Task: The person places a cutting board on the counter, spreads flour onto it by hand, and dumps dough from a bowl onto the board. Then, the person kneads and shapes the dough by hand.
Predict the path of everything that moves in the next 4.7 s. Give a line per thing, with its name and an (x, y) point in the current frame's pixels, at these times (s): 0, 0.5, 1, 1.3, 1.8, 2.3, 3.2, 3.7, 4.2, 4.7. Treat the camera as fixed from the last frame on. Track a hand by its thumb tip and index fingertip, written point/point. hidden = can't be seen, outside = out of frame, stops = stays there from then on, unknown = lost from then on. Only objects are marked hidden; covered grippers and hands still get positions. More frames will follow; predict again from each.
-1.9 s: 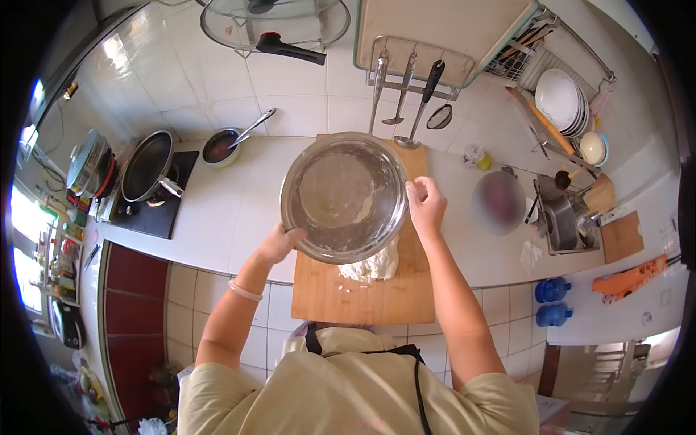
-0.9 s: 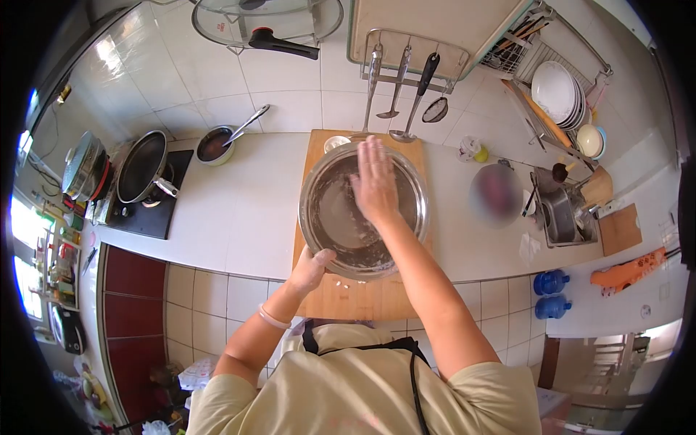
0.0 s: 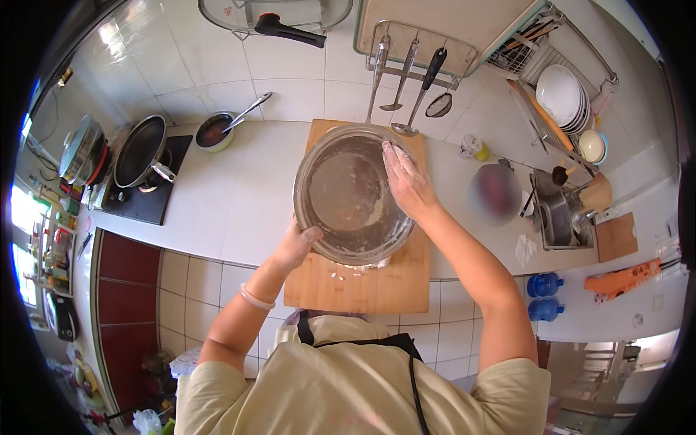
stainless steel mixing bowl: (357, 195) (347, 177) (341, 185) (340, 192) (349, 193) (349, 197) (376, 210) (410, 212) (569, 236) (547, 221)
left hand: (318, 230)/(322, 215) (311, 223)/(313, 207) (303, 228)/(305, 213) (301, 232)/(304, 216) (311, 232)/(313, 211) (313, 239)/(315, 221) (336, 241)/(343, 205) (394, 244)/(392, 232) (499, 260)/(497, 251) (473, 261)/(468, 256)
right hand: (394, 175)/(386, 152) (335, 240)/(342, 219) (337, 252)/(333, 234) (340, 255)/(337, 240) (353, 210)/(363, 191) (326, 234)/(321, 228) (396, 243)/(396, 243) (441, 247)/(435, 249) (571, 264)/(565, 263) (556, 232)/(553, 230)

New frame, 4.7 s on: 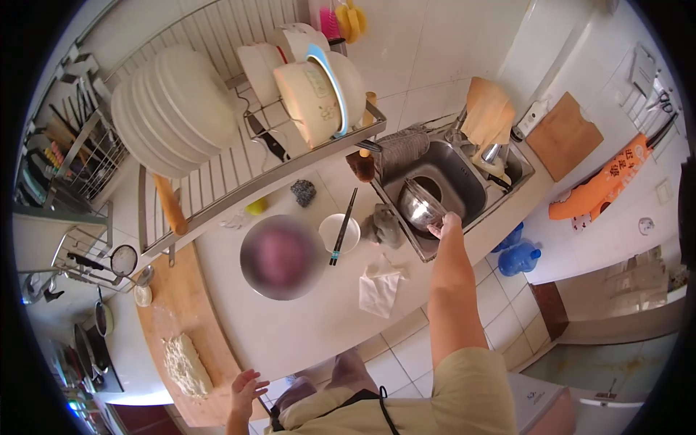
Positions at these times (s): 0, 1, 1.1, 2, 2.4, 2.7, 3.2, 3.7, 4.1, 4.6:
stainless steel mixing bowl: (422, 207) (405, 203) (410, 205) stops
lump of white dough: (186, 365) (186, 365) (186, 365) (202, 363) (175, 382) (172, 373) (180, 365) (173, 377) (170, 363) (179, 366)
left hand: (254, 380)/(254, 372) (250, 386)/(248, 376) (243, 389)/(241, 378) (170, 330)/(176, 330) (175, 368)/(172, 359) (182, 370)/(175, 360) (176, 339)/(174, 332) (177, 363)/(180, 360) (178, 357)/(175, 346) (173, 340)/(174, 333)
right hand: (443, 214)/(438, 214) (426, 230)/(427, 228) (417, 232)/(419, 226) (188, 323)/(196, 326) (164, 363)/(165, 359) (170, 369)/(168, 359) (171, 333)/(174, 329) (166, 363)/(168, 356) (171, 359)/(169, 347) (169, 342)/(169, 330)

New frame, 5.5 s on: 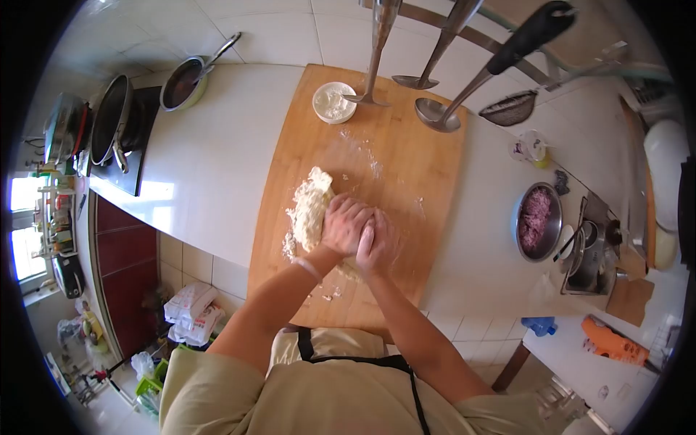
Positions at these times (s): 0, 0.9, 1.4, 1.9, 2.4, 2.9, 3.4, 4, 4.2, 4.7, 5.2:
lump of white dough: (324, 221) (336, 248) (301, 283) (325, 268) (319, 293) (324, 269) (337, 259) (316, 280) (325, 265) (341, 254) (316, 275)
left hand: (372, 223)/(372, 210) (334, 185)/(340, 191) (328, 275)/(327, 257) (355, 231)/(354, 219) (349, 230)/(348, 216) (354, 268)/(352, 252) (372, 222)/(369, 216) (351, 291)/(349, 273) (357, 278)/(355, 259) (378, 222)/(375, 213) (355, 289)/(351, 270)
right hand: (366, 226)/(376, 210) (386, 191)/(376, 197) (328, 270)/(327, 254) (356, 221)/(356, 211) (348, 272)/(339, 260) (346, 268)/(345, 251) (371, 211)/(380, 200) (339, 289)/(345, 270) (344, 280)/(345, 260) (374, 215)/(383, 203) (342, 280)/(351, 262)

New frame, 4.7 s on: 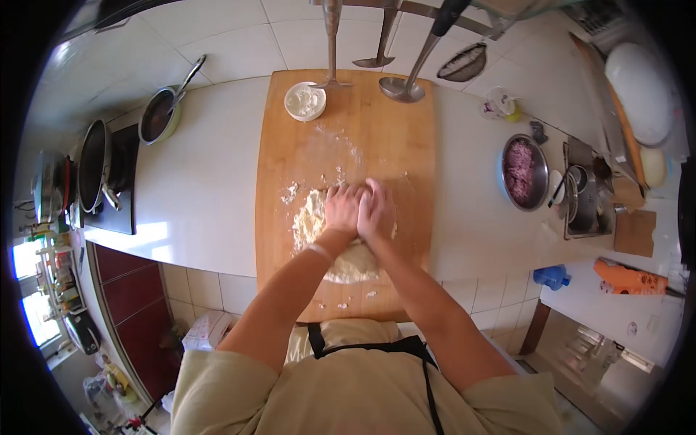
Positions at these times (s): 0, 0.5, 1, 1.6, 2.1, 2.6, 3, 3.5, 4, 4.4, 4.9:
lump of white dough: (340, 239) (321, 264) (335, 229) (341, 233) (343, 228) (329, 251) (337, 233) (341, 229) (339, 255) (344, 215) (339, 243)
left hand: (369, 202)/(364, 195) (362, 269)/(354, 252) (363, 238)/(358, 218) (308, 237)/(297, 212) (314, 191)/(316, 175) (346, 236)/(346, 222) (348, 246)/(339, 232) (344, 191)/(340, 184) (366, 262)/(363, 246) (371, 209)/(366, 195) (374, 214)/(364, 211)
right hand: (364, 194)/(370, 181) (346, 261)/(351, 242) (347, 238)/(347, 215) (357, 214)/(365, 187) (379, 200)/(379, 213) (364, 220)/(356, 219) (348, 237)/(348, 219) (359, 180)/(358, 184) (363, 259)/(362, 239) (367, 205)/(368, 186) (382, 202)/(381, 190)

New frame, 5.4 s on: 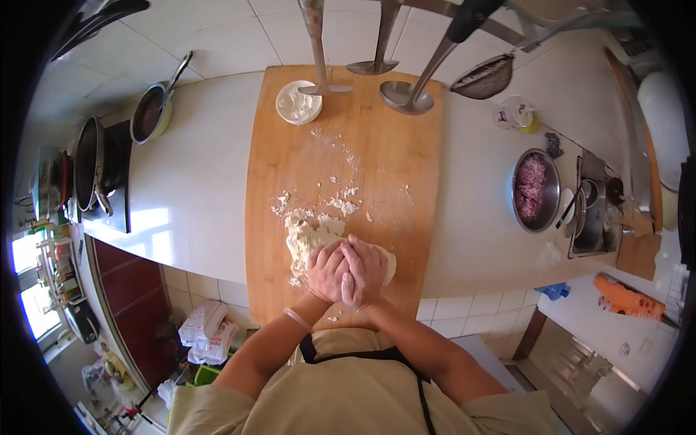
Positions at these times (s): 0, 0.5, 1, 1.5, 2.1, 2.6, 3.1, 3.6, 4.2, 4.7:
lump of white dough: (332, 250) (336, 230) (334, 277) (330, 236) (337, 228) (374, 252) (421, 260) (387, 226) (321, 209) (308, 214)
left hand: (354, 269)/(352, 248) (367, 203)/(363, 196) (348, 290)/(345, 270) (363, 223)/(359, 205) (277, 201)/(263, 174) (331, 235)/(346, 204) (378, 249)/(405, 225) (331, 257)/(349, 223) (320, 300)/(306, 264) (371, 313)/(369, 273)
right hand: (346, 270)/(347, 245) (365, 198)/(373, 182) (343, 291)/(345, 267) (361, 224)/(362, 205) (336, 265)/(332, 215) (389, 273)/(389, 235) (429, 289)/(444, 249) (400, 242)/(416, 213) (308, 213)/(342, 188) (391, 267)/(383, 258)

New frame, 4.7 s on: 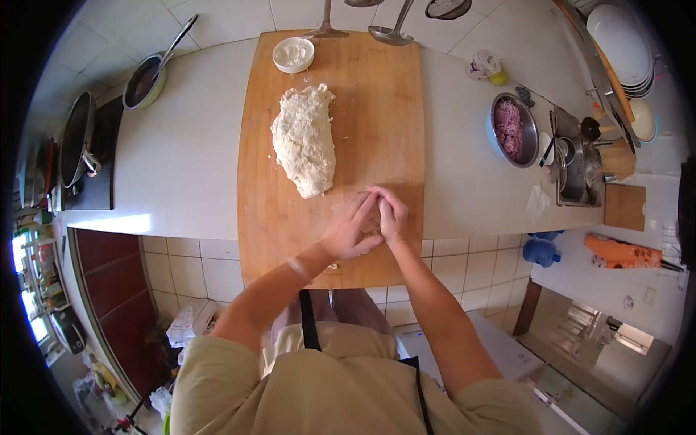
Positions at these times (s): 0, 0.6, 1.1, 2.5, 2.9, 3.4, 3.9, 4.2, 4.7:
lump of white dough: (304, 140) (304, 140) (304, 140) (312, 150) (336, 195) (338, 180) (340, 171) (332, 188) (333, 196)
left hand: (376, 242)/(369, 197) (367, 238)/(370, 188) (360, 211)/(361, 194) (311, 146)/(289, 133) (336, 158)/(317, 135) (356, 156)/(349, 133) (364, 124)/(353, 120) (352, 104)/(345, 112) (361, 194)/(356, 174)
right hand: (389, 196)/(380, 188) (387, 232)/(400, 200) (366, 212)/(367, 196) (317, 163)/(335, 142) (347, 176)/(362, 157) (353, 146)/(363, 132) (370, 107)/(370, 110) (367, 145)/(354, 142) (359, 186)/(356, 167)

